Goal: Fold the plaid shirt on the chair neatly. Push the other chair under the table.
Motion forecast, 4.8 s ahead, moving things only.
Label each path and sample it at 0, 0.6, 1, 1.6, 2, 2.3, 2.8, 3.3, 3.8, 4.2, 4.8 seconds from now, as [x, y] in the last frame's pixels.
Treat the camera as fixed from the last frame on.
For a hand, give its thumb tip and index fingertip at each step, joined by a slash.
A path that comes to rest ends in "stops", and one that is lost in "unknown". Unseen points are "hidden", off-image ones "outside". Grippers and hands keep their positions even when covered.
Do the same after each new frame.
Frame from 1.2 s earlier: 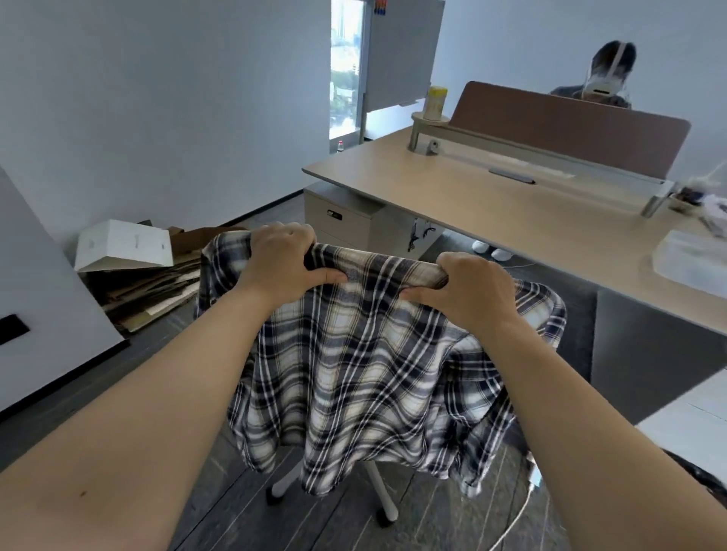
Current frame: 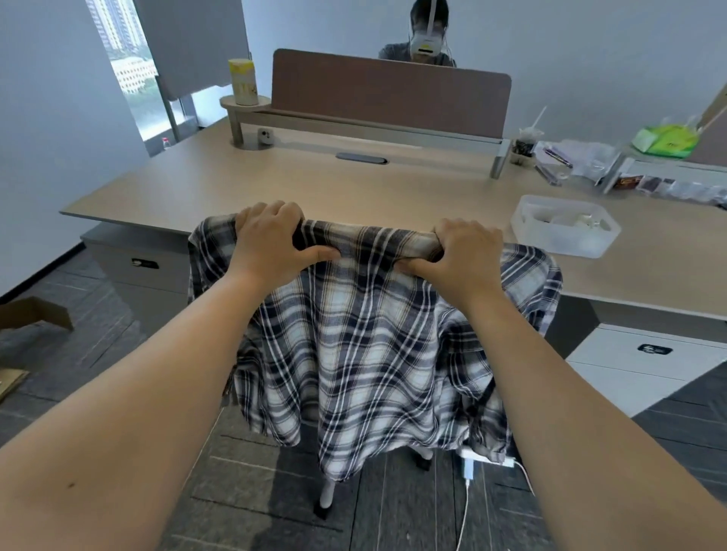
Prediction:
office chair draped with plaid shirt: [363, 339] [375, 308] [374, 306] [483, 380] stops
left hand: [337, 246]/[295, 231] [347, 199]/[313, 185] [366, 203]/[355, 165] outside outside unknown
right hand: [392, 254]/[441, 255] [395, 205]/[431, 204] [407, 218]/[444, 189] outside unknown

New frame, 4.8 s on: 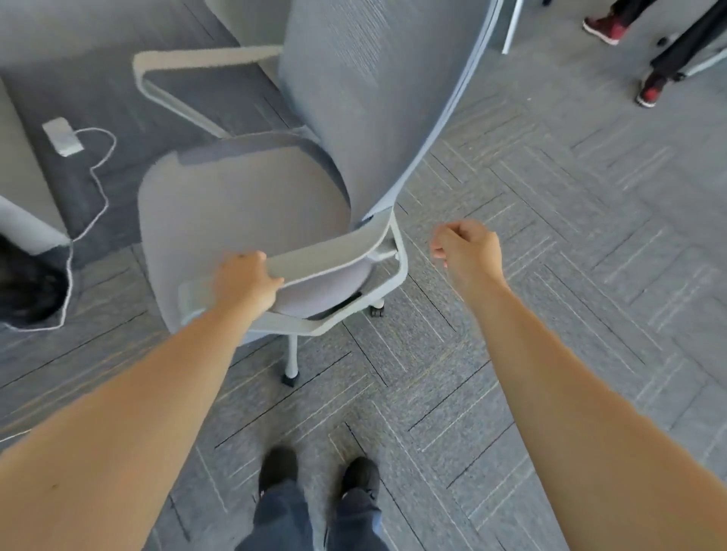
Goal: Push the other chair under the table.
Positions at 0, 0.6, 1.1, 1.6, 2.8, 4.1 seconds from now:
gray mesh office chair: [312, 193] [299, 216] [322, 177] [309, 177] [231, 98] outside
left hand: [280, 276]/[262, 263] [328, 178]/[305, 169] outside outside outside outside
right hand: [434, 233]/[427, 238] [478, 148]/[463, 149] outside outside outside outside

